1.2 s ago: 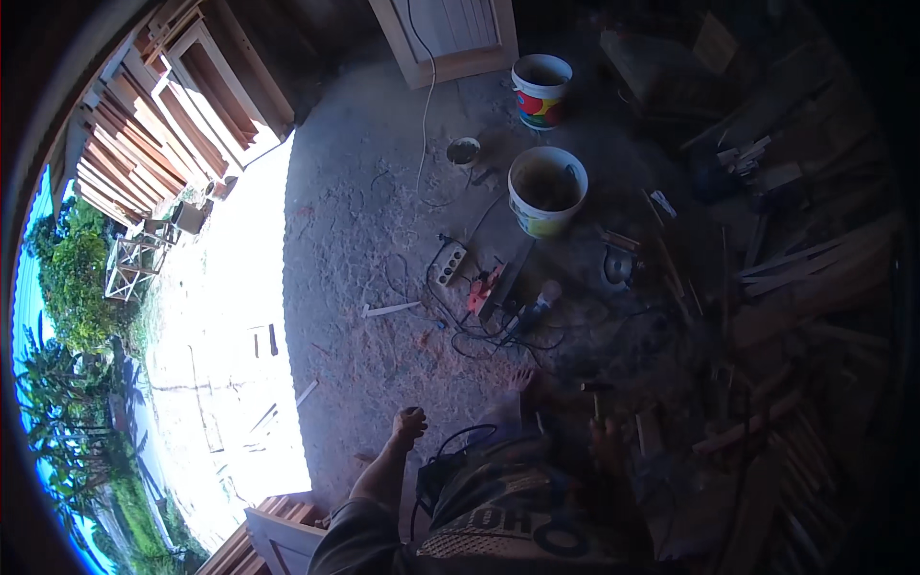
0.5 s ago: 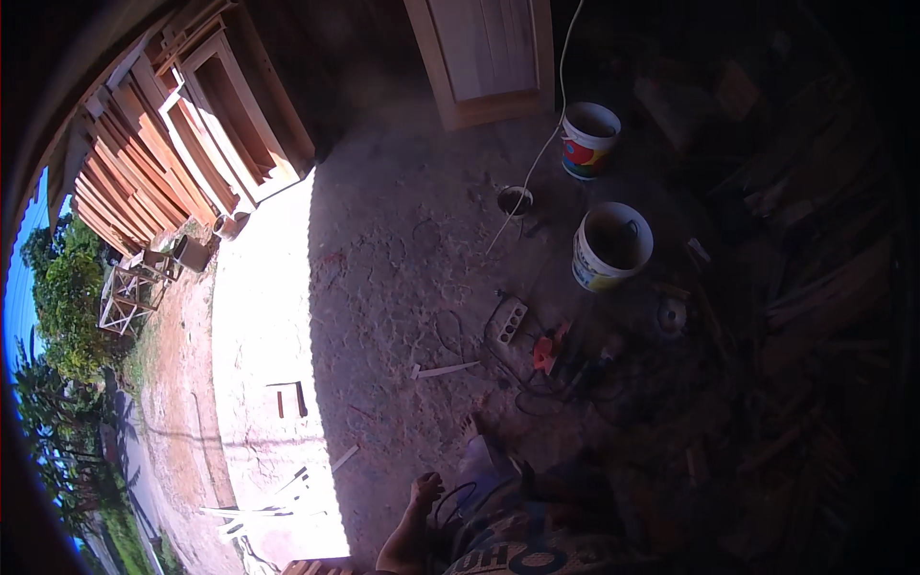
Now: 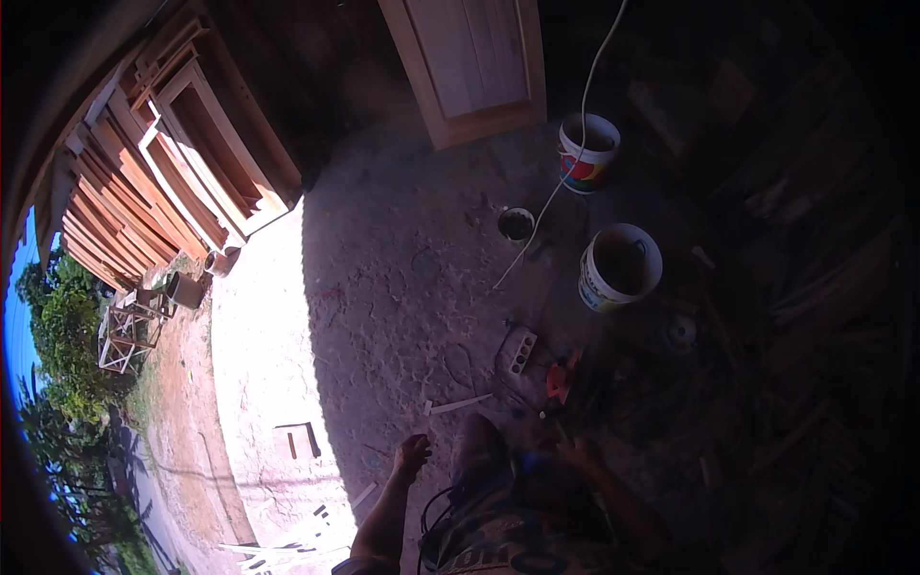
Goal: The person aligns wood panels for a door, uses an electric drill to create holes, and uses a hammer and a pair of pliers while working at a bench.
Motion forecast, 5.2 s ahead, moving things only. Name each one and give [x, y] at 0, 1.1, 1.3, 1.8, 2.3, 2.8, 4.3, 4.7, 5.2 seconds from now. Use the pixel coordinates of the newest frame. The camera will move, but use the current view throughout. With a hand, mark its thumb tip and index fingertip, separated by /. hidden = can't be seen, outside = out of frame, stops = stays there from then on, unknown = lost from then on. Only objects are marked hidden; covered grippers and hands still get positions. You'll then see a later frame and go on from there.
hammer with green handle: [565, 437] [520, 252] [516, 248] [529, 246] [528, 237] [519, 225] [531, 231] [511, 228] [520, 227]
left hand: [425, 437]/[426, 436] [455, 290]/[457, 290] [455, 287]/[456, 287] [457, 293]/[457, 293] [457, 286]/[458, 286] [450, 289]/[450, 289] [461, 286]/[462, 284] stops
right hand: [559, 444]/[565, 443] [515, 249]/[518, 255] [513, 246]/[518, 249] [524, 247]/[524, 248] [524, 235]/[527, 239] [518, 229]/[522, 229] [528, 230]/[533, 229] [509, 230]/[513, 232] [517, 229]/[522, 229]

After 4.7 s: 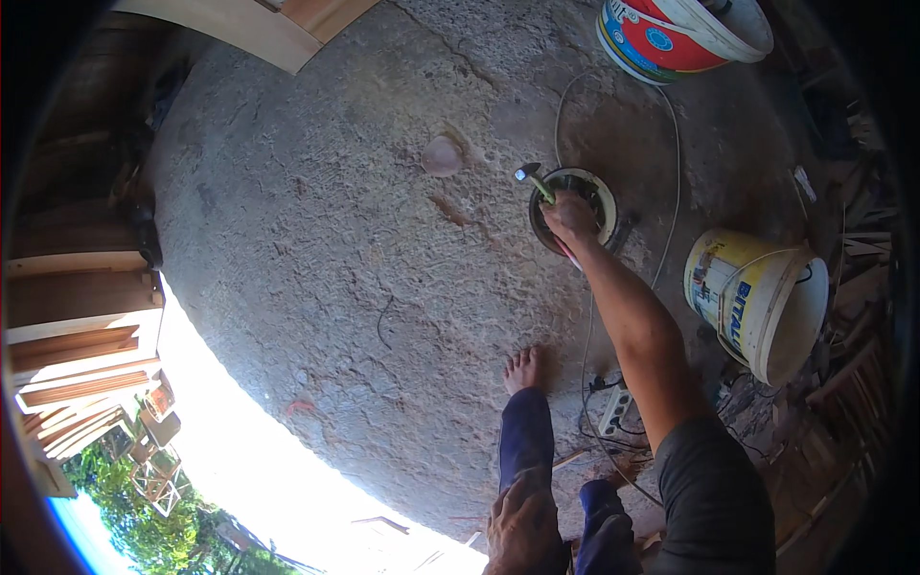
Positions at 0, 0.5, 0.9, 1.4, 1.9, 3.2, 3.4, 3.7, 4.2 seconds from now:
hammer with green handle: [548, 196] [566, 189] [571, 271] outside outside [801, 548] [811, 538] [814, 531] [828, 517]
left hand: [560, 526]/[547, 495] [557, 515]/[556, 494] [570, 507]/[564, 491] [581, 508]/[582, 497] outside [853, 479]/[853, 476] [860, 460]/[859, 457] [857, 448]/[857, 443] [856, 451]/[856, 446]
right hand: [547, 204]/[555, 201] [564, 196]/[569, 189] [562, 253]/[560, 264] outside outside [806, 546]/[805, 540] [817, 535]/[815, 528] [818, 530]/[817, 523] [830, 516]/[830, 511]

